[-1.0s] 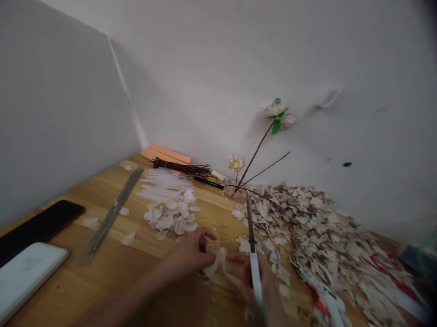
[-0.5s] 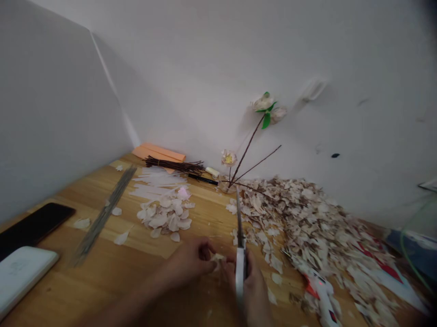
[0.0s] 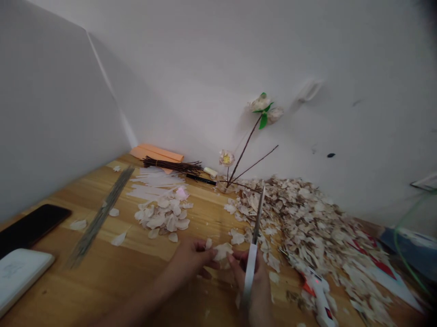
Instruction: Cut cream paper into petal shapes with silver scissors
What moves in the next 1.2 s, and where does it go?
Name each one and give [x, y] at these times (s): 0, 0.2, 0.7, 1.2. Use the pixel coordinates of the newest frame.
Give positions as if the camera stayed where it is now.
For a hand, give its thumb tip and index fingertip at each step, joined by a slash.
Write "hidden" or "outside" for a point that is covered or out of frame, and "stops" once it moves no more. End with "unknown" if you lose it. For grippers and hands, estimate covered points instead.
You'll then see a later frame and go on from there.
silver scissors: [254, 243] [254, 243] [244, 242] [246, 242]
left hand: [224, 250]/[220, 258] [221, 250]/[218, 258] [217, 253]/[212, 268] [218, 253]/[218, 261]

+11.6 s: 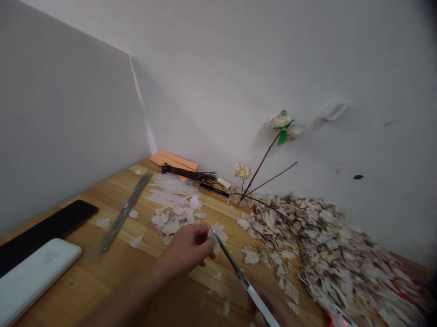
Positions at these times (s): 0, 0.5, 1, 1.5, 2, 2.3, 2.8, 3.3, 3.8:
cream paper petal piece: [218, 237] [216, 241] [237, 271] [237, 270] [240, 271] [238, 272] [238, 270] [238, 272] [239, 273]
left hand: [213, 242]/[215, 248] [215, 242]/[216, 247] [236, 267]/[235, 268] [235, 267]/[237, 282] [234, 272]/[241, 269] [234, 270]/[239, 268] [234, 269]/[241, 268] stops

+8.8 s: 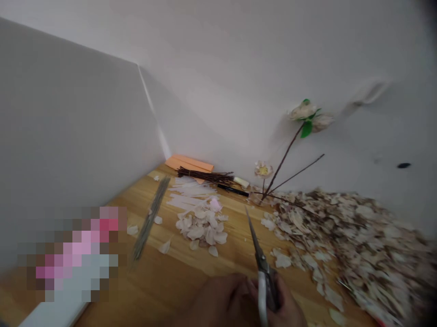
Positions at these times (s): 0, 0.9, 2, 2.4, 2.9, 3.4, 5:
silver scissors: hidden [267, 267] [264, 266] [269, 265] [266, 267] [297, 272] [340, 288]
left hand: [247, 288]/[261, 297] [242, 289]/[245, 269] [244, 291]/[245, 269] [242, 287]/[244, 267] [243, 292]/[246, 271] [207, 234]/[209, 222] outside

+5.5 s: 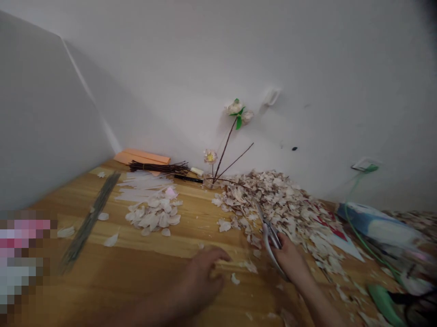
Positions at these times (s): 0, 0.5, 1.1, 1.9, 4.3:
silver scissors: [267, 228] [253, 222] [235, 210] [208, 223] [258, 192]
left hand: [219, 276]/[231, 261] [181, 245]/[191, 238] [181, 245]/[192, 240] [203, 250]/[200, 256] [208, 250]/[213, 237]
right hand: [265, 240]/[266, 240] [257, 230]/[262, 232] [235, 219]/[236, 219] [198, 247]/[206, 239] [250, 195]/[253, 198]

